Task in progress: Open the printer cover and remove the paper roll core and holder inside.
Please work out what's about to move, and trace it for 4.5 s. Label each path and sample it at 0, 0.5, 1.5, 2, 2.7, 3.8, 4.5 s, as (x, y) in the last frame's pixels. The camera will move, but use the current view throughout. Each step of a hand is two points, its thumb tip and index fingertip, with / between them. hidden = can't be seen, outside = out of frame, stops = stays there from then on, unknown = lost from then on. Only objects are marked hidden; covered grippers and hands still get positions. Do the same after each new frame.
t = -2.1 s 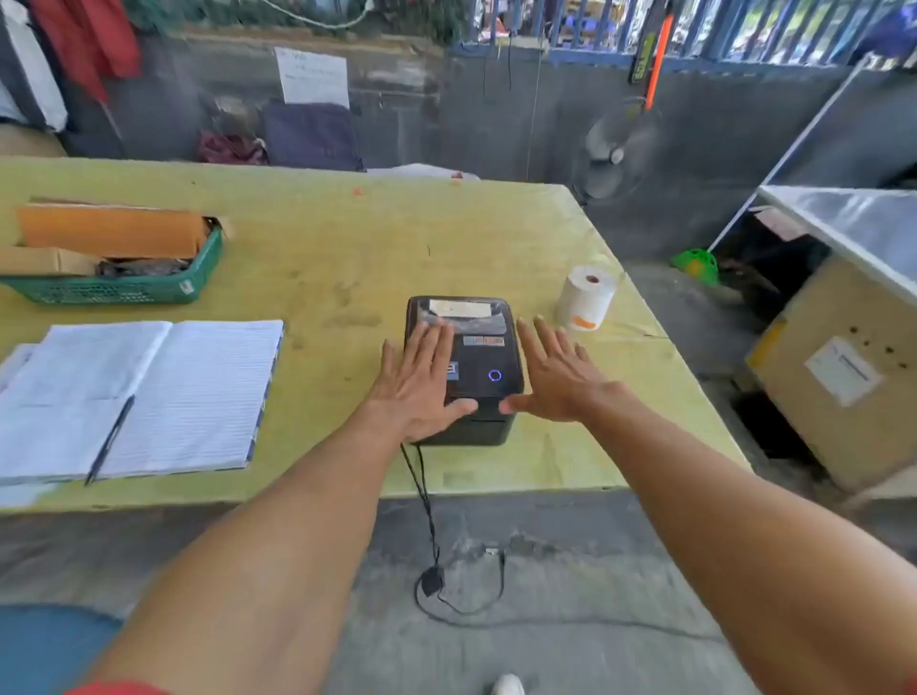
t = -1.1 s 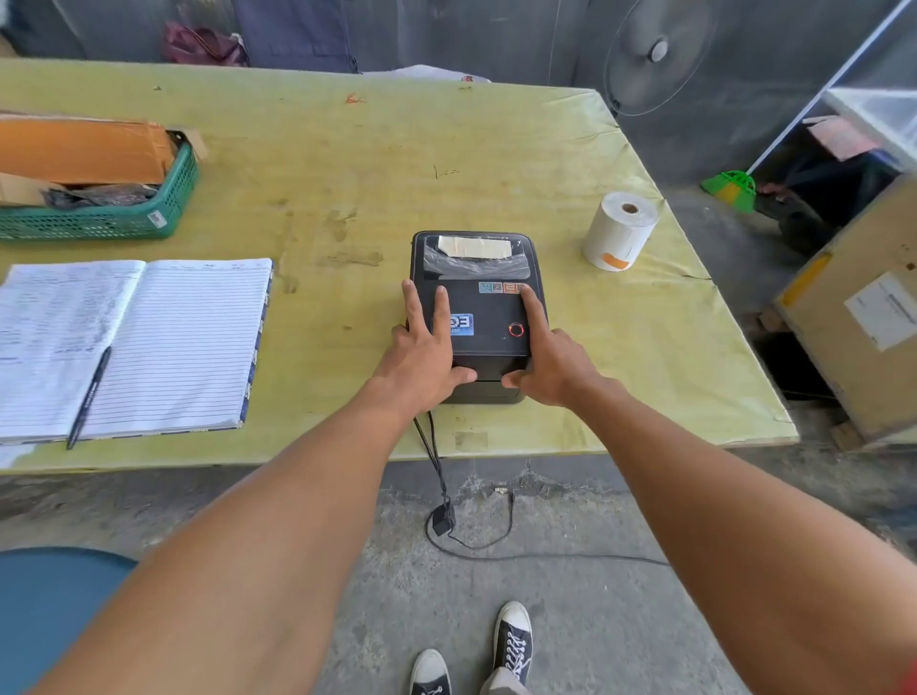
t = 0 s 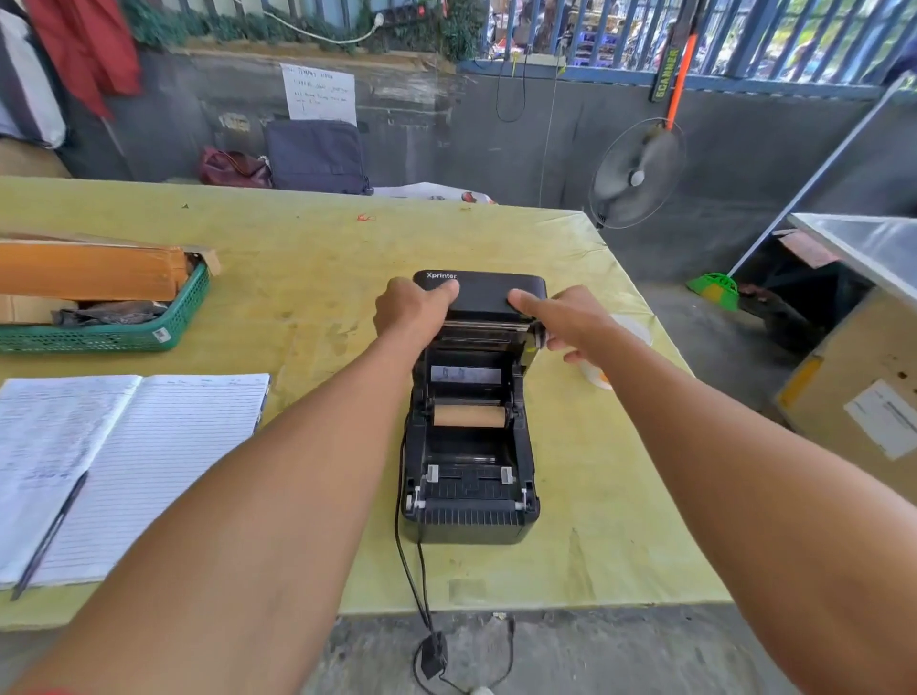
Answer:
brown cardboard core: (468, 416) (468, 416) (468, 416) (469, 414) (492, 371) (654, 499) (647, 478)
black holder spindle: hidden hidden hidden hidden hidden (708, 502) (693, 476)
black holder end plate: hidden hidden hidden (510, 411) (538, 374) (767, 513) (721, 504)
black holder end plate: hidden hidden hidden (430, 409) (451, 360) (613, 498) (612, 479)
left hand: (453, 280)/(423, 299) (445, 262)/(438, 287) (398, 299)/(406, 321) (439, 429)/(435, 402) (463, 351)/(460, 360) (655, 493)/(639, 496) (655, 471)/(625, 474)
right hand: (509, 290)/(542, 321) (508, 259)/(528, 294) (572, 286)/(566, 315) (502, 431)/(503, 389) (528, 374)/(526, 379) (742, 501)/(758, 517) (705, 461)/(711, 488)

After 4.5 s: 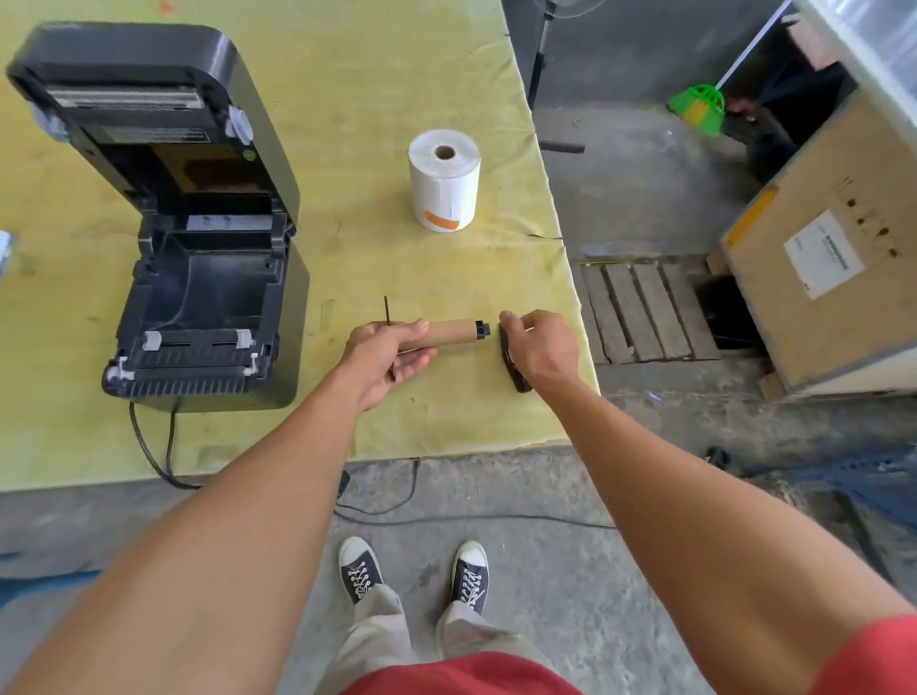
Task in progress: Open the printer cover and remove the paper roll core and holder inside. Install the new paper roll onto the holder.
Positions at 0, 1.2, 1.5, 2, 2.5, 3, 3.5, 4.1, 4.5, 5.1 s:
brown cardboard core: (438, 334) (394, 317) (393, 304) (406, 288) (427, 357) stops
black holder spindle: (481, 330) (471, 363) stops
black holder end plate: (390, 337) (344, 325) (342, 319) (358, 320) (374, 368) stops
left hand: (433, 327)/(419, 331) (382, 314)/(370, 308) (379, 302)/(366, 301) (371, 309)/(389, 310) (384, 370)/(363, 364) (376, 371)/(354, 351) (366, 356)/(350, 338) (375, 183)/(381, 165) (422, 192)/(438, 155) (445, 202)/(439, 178)
right hand: (505, 312)/(515, 342) (477, 303)/(483, 314) (446, 278)/(453, 312) (431, 252)/(430, 271) (421, 320)/(432, 320) (426, 325)/(428, 323) (423, 318)/(437, 312) (474, 230)/(489, 217) (473, 233)/(485, 220) (467, 227)/(482, 221)

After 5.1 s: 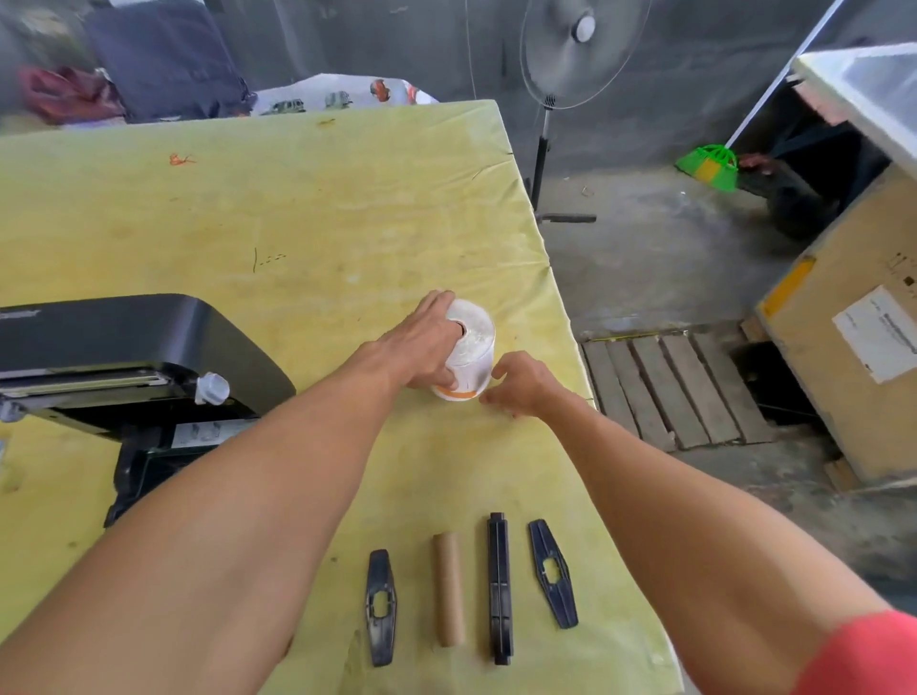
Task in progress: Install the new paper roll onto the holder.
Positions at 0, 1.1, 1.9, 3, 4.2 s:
white paper roll: (464, 350) (387, 470) (428, 446) (420, 434) (399, 450)
small orange tape strip: (460, 393) hidden (504, 358) (496, 431) (497, 436)
left hand: (456, 380)/(448, 349) (342, 437)/(342, 463) (397, 422)/(397, 440) (393, 408)/(391, 430) (361, 435)/(368, 447)
right hand: (483, 399)/(499, 382) (398, 469)/(402, 459) (517, 359)/(515, 367) (499, 453)/(514, 472) (491, 544)/(512, 528)

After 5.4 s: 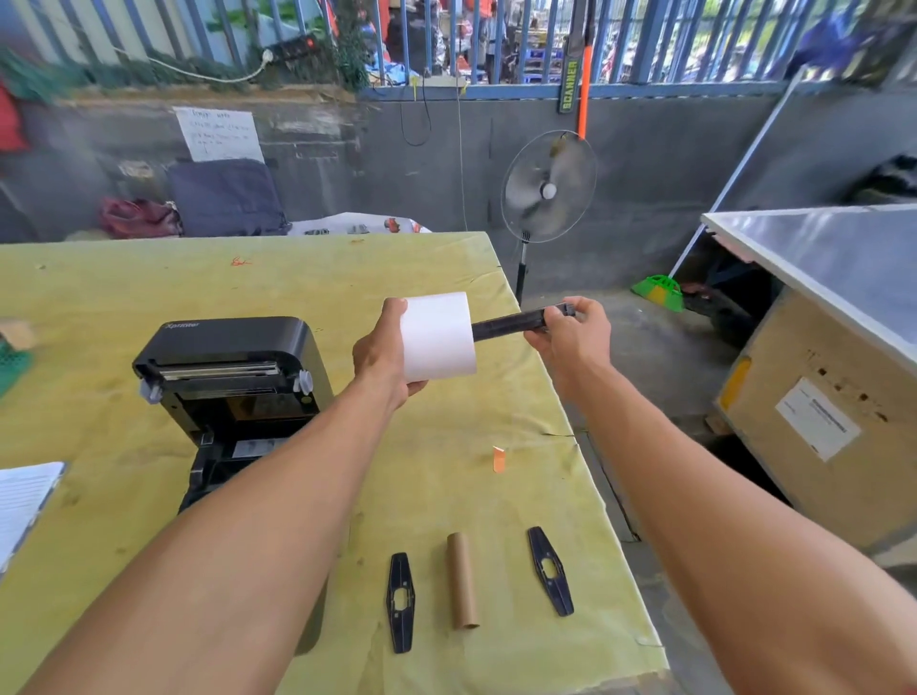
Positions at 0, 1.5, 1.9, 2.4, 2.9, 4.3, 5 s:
white paper roll: (434, 335) (448, 415) (450, 446) (450, 454) (456, 439) (459, 417) (467, 435)
black holder spindle: (516, 322) (494, 413) (496, 444) (497, 453) hidden (412, 423) (420, 444)
black holder end plate: (549, 570) (549, 570) (551, 572) (530, 510) (506, 442) (499, 384) (507, 400)
black holder end plate: (401, 600) (401, 600) (401, 600) (401, 600) (401, 600) (401, 600) (390, 583)
left hand: (410, 306)/(410, 328) (426, 387)/(422, 409) (428, 421)/(423, 442) (426, 426)/(422, 447) (434, 409)/(428, 433) (386, 403)/(404, 424) (394, 552)/(390, 570)
right hand: (547, 315)/(560, 305) (549, 507)/(548, 504) (543, 551)/(551, 539) (533, 499)/(531, 508) (515, 445)/(500, 451) (469, 386)/(484, 407) (477, 401)/(490, 422)

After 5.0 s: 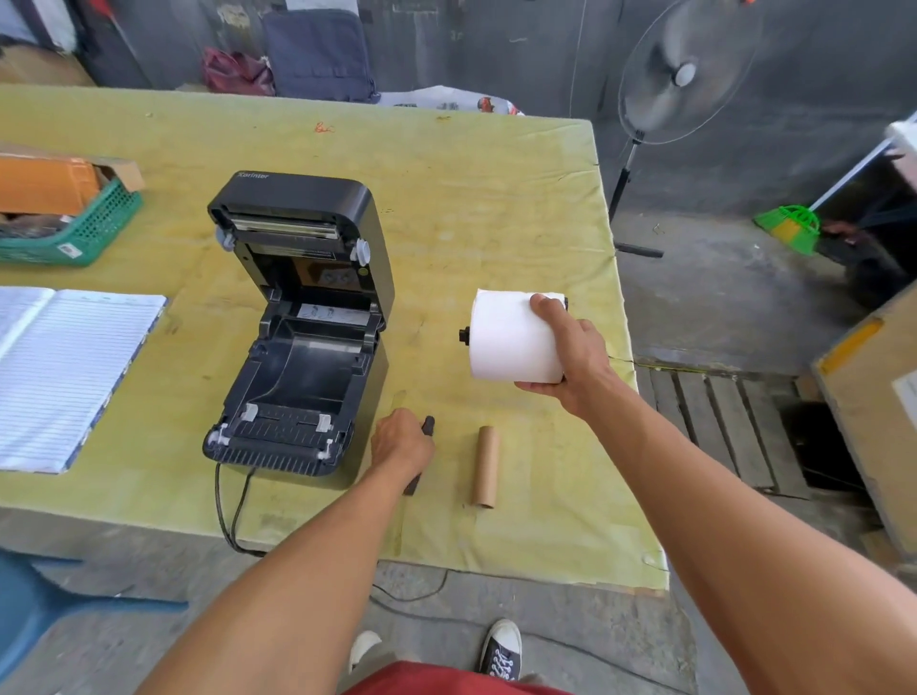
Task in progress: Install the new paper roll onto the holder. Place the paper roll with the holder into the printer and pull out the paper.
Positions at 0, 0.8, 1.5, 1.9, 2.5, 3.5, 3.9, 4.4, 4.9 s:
white paper roll: (516, 337) (489, 313) (491, 317) (484, 320) (382, 341) (288, 339) (298, 347) (303, 355) (304, 354)
black holder spindle: (466, 335) (437, 308) hidden hidden hidden hidden hidden hidden hidden
black holder end plate: (565, 305) (540, 282) (541, 284) (530, 292) (426, 316) hidden hidden hidden hidden
black holder end plate: (420, 454) (425, 308) (433, 295) (431, 302) (322, 326) hidden hidden hidden hidden
left hand: (428, 430)/(422, 444) (426, 298)/(437, 295) (471, 293)/(470, 313) (468, 300)/(466, 321) (359, 324)/(361, 342) (265, 334)/(278, 329) (276, 344)/(287, 338) (269, 348)/(289, 345) (280, 347)/(287, 321)
right hand: (532, 302)/(543, 328) (501, 277)/(519, 305) (509, 277)/(523, 311) (511, 294)/(529, 312) (401, 320)/(428, 320) (273, 331)/(337, 321) (282, 337)/(347, 333) (310, 355)/(342, 348) (304, 348)/(361, 313)

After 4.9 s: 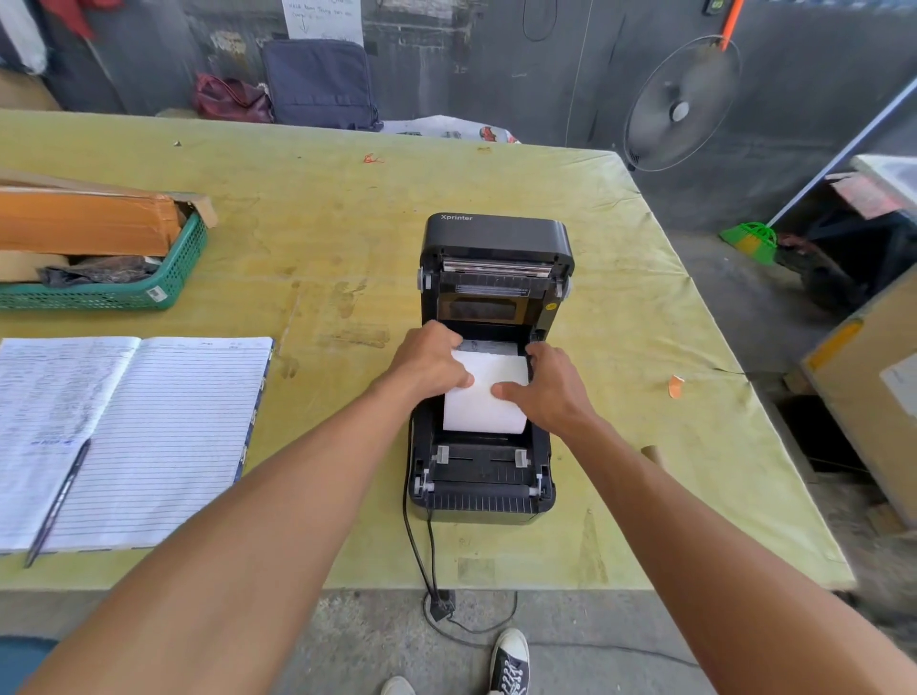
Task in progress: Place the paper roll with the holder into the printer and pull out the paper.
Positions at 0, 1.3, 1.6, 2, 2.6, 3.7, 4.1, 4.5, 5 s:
left hand: (468, 386)/(463, 359) (459, 414)/(465, 395) (448, 423)/(461, 412) (434, 445)/(446, 447) (440, 444)/(436, 460) (456, 475)/(470, 452) (446, 475)/(466, 458) (441, 484)/(469, 449) (442, 451)/(454, 459)
right hand: (492, 385)/(530, 346) (504, 419)/(514, 398) (522, 443)/(520, 430) (518, 461)/(509, 449) (518, 468)/(513, 465) (511, 487)/(510, 483) (502, 479)/(503, 471) (507, 469)/(508, 472) (515, 457)/(506, 454)

